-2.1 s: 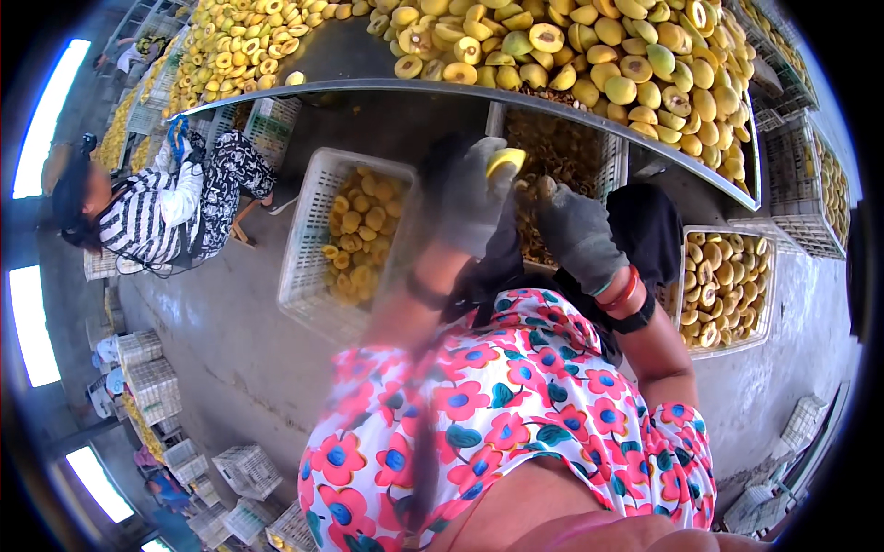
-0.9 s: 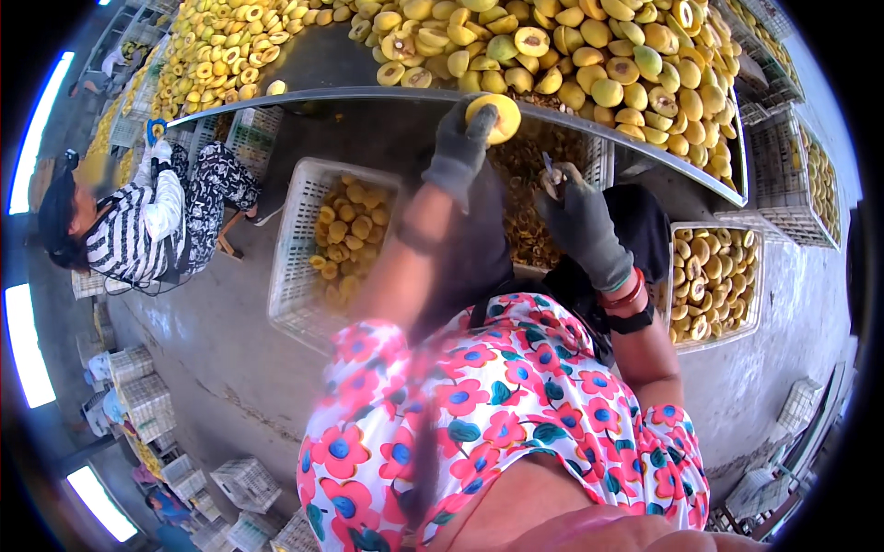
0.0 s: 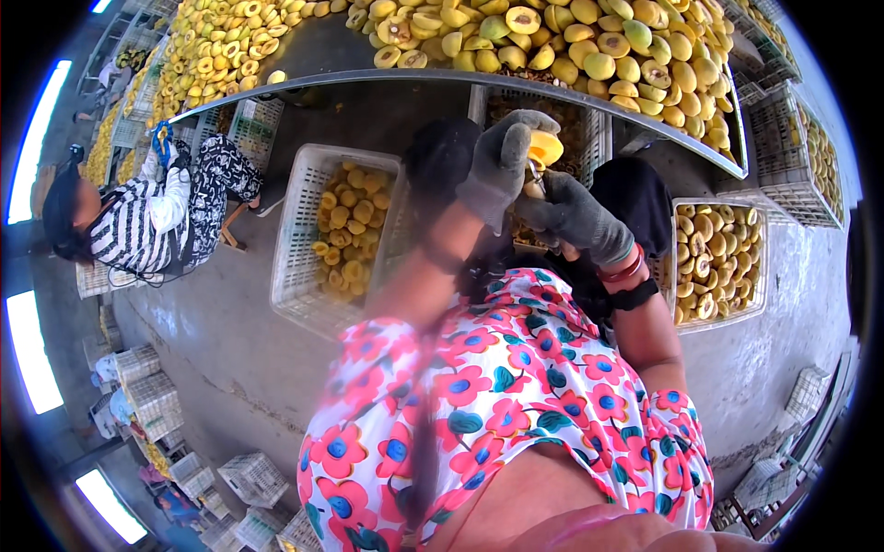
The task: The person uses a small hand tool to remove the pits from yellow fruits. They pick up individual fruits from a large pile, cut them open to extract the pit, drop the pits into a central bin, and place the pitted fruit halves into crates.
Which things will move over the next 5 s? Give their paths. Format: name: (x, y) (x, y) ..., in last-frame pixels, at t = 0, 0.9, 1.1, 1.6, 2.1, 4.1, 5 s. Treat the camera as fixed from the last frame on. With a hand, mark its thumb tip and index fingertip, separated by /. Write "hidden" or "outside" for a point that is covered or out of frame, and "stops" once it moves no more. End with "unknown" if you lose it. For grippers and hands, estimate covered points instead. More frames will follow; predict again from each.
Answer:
small metal pitting knife: (536, 179) (526, 171) (533, 173) (540, 159) (551, 133) (561, 143) (554, 174)
yellow peach half: hidden hidden hidden (444, 49) (521, 111) (535, 131) (507, 126)
left hand: (530, 133)/(548, 127) (379, 45)/(354, 43) (395, 31)/(367, 19) (449, 50)/(436, 35) (512, 105)/(516, 86) (545, 141)/(539, 107) (508, 146)/(518, 104)
right hand: (523, 205)/(527, 209) (519, 201)/(519, 184) (521, 200)/(528, 181) (527, 177)/(538, 167) (535, 164)/(537, 131) (546, 163)/(542, 150) (547, 208)/(551, 200)

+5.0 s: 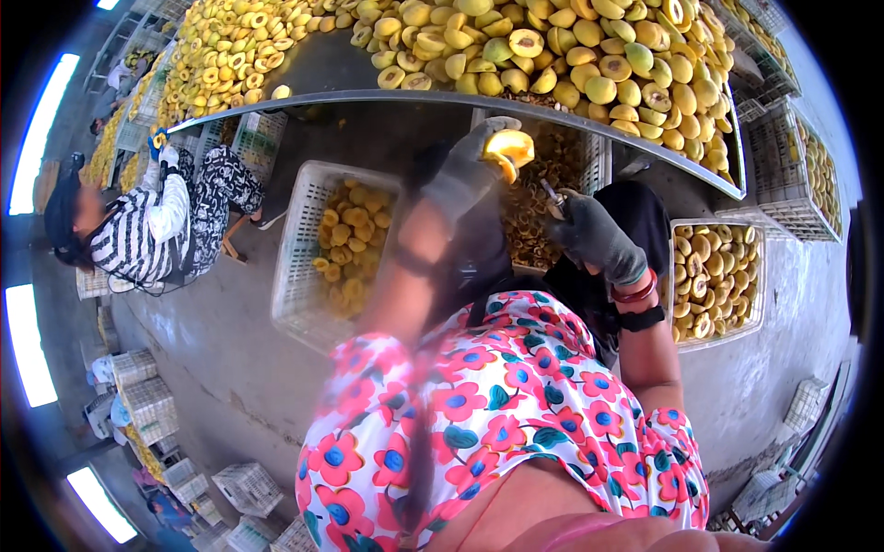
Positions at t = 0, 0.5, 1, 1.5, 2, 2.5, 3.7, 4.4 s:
small metal pitting knife: (554, 199) (542, 177) (553, 165) (546, 182) (570, 146) (551, 171) (544, 187) (542, 212)
yellow peach half: (508, 150) (525, 164) hidden hidden hidden hidden hidden hidden
yellow peach half: hidden hidden hidden hidden (526, 133) (518, 139) (539, 156) (544, 176)
left hand: (509, 171)/(519, 129) (522, 166)/(535, 151) (349, 193)/(330, 180) (466, 73)/(449, 55) (530, 142)/(512, 98) (529, 148)/(517, 116) (548, 171)/(540, 137) (537, 174)/(551, 160)
right hand: (547, 233)/(550, 224) (528, 179)/(533, 168) (548, 179)/(558, 172) (541, 190)/(546, 183) (551, 149)/(547, 142) (540, 187)/(541, 175) (525, 199)/(522, 191) (531, 226)/(534, 230)

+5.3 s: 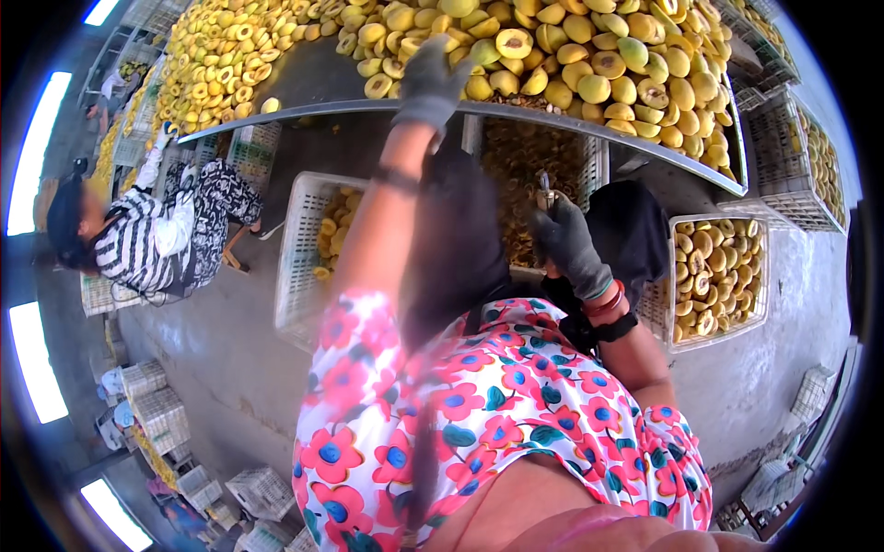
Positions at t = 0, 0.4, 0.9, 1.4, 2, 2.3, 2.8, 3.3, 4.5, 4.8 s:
small metal pitting knife: (544, 193) (558, 203) (555, 180) (550, 194) (539, 216) (533, 236) (531, 220) (540, 223) (553, 184) (547, 190)
yellow peach half: (514, 43) (523, 56) (521, 149) (535, 172) (542, 194) (547, 209) hidden hidden hidden hidden
left hand: (475, 60)/(445, 37) (529, 62)/(512, 40) (536, 150)/(532, 125) (520, 181)/(537, 151) (512, 166)/(554, 171) (544, 193)/(560, 191) (340, 176)/(327, 184) (475, 73)/(453, 60) (526, 169)/(527, 137) (508, 178)/(533, 144)
right hand: (533, 211)/(537, 218) (548, 215)/(550, 218) (545, 198)/(550, 186) (531, 213)/(537, 193) (526, 237)/(524, 234) (521, 252)/(523, 259) (520, 247)/(525, 234) (533, 248)/(533, 244) (535, 201)/(536, 186) (530, 203)/(530, 181)

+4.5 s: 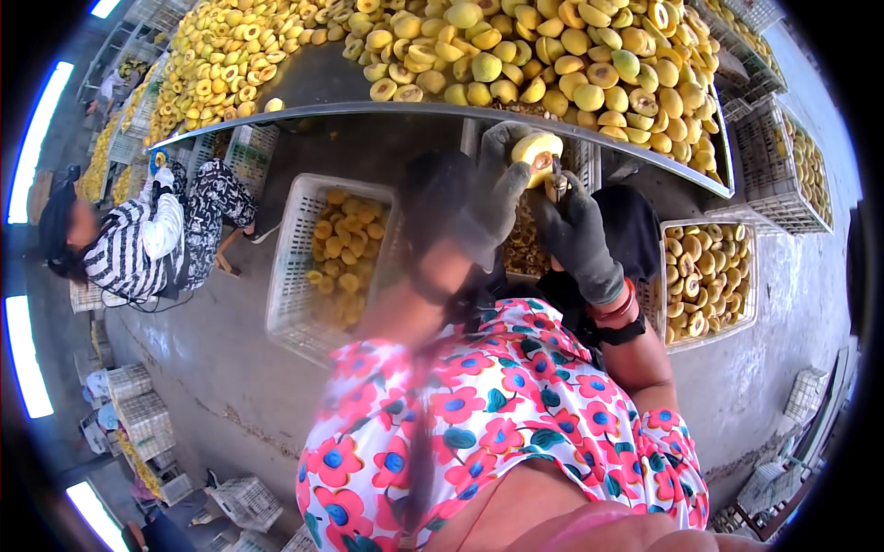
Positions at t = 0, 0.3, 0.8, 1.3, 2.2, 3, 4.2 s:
small metal pitting knife: (555, 184) (550, 190) (538, 193) (533, 208) (520, 227) (531, 224) (549, 198)
yellow peach half: (536, 153) (533, 161) (525, 164) (537, 177) (452, 167) hidden hidden
left hand: (533, 166)/(534, 137) (518, 171)/(540, 143) (514, 181)/(530, 149) (519, 177)/(542, 156) (418, 136)/(455, 148) (499, 78)/(476, 52) (532, 194)/(522, 154)
right hand: (538, 199)/(539, 185) (533, 202)/(533, 181) (521, 215)/(519, 184) (520, 232)/(515, 210) (510, 245)/(512, 245) (523, 250)/(520, 235) (531, 216)/(526, 199)

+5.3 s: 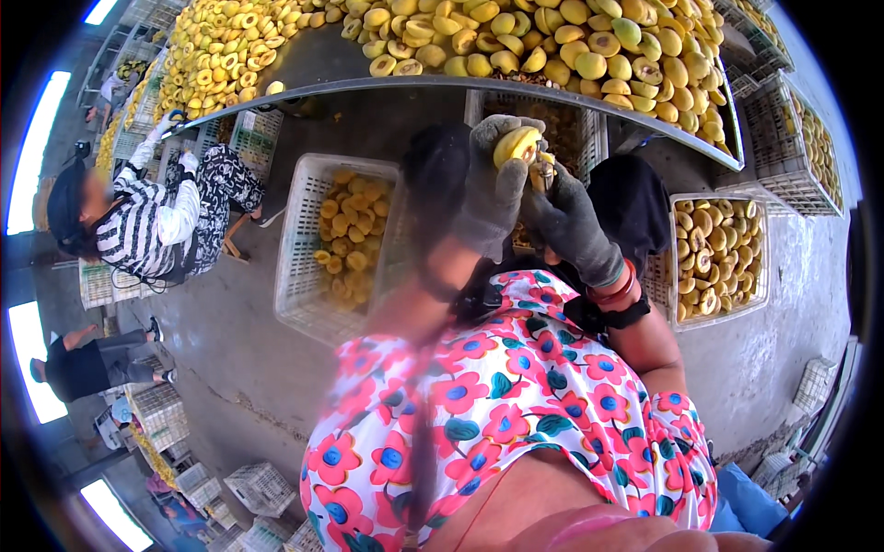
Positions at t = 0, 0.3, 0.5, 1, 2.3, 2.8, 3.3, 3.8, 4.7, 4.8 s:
small metal pitting knife: (543, 170) (545, 168) (539, 175) (538, 178) (529, 179) (556, 183) (557, 214) (557, 244) (564, 233) (567, 223)
yellow peach half: (517, 146) (517, 146) (519, 148) (524, 145) (419, 142) hidden hidden hidden hidden hidden
left hand: (529, 163)/(518, 125) (531, 170)/(517, 123) (530, 171)/(522, 127) (536, 169)/(528, 126) (390, 113)/(413, 120) (339, 165)/(322, 166) (497, 68)/(485, 53) (514, 76)/(497, 58) (474, 59)/(509, 68) (476, 63)/(513, 73)
right hand: (527, 186)/(516, 167) (517, 190)/(512, 168) (512, 193)/(506, 173) (524, 190)/(517, 187) (531, 193)/(528, 193) (550, 199)/(553, 198) (549, 254)/(551, 246) (544, 256)/(544, 248) (558, 246)/(555, 242) (561, 237)/(557, 232)

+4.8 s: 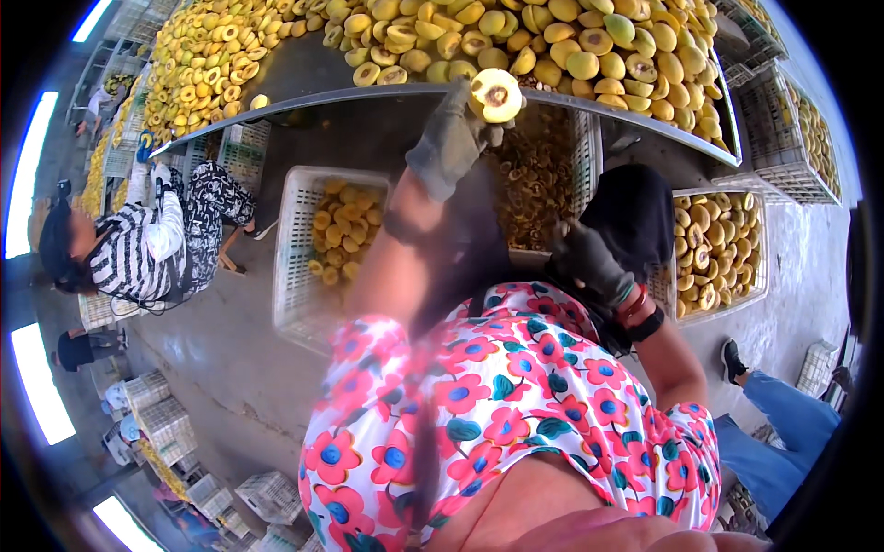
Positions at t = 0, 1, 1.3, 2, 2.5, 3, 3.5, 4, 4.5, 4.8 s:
small metal pitting knife: (562, 229) (560, 186) (553, 186) (568, 189) (560, 196) (546, 216) (511, 210) (558, 200) (754, 295) (756, 303)
yellow peach half: (495, 95) (522, 139) (537, 155) (551, 163) (557, 167) (547, 181) (450, 163) hidden hidden hidden
left hand: (460, 71)/(500, 79) (531, 151)/(517, 115) (533, 154)/(527, 126) (560, 176)/(549, 141) (565, 180)/(558, 143) (549, 184)/(556, 166) (427, 147)/(439, 140) (386, 115)/(365, 103) (470, 49)/(449, 32) (465, 49)/(453, 42)
right hand: (556, 243)/(552, 238) (551, 206)/(548, 191) (534, 209)/(530, 196) (552, 204)/(552, 192) (537, 208)/(535, 191) (566, 234)/(539, 233) (499, 231)/(505, 235) (564, 223)/(562, 206) (747, 305)/(743, 296) (749, 311)/(748, 313)

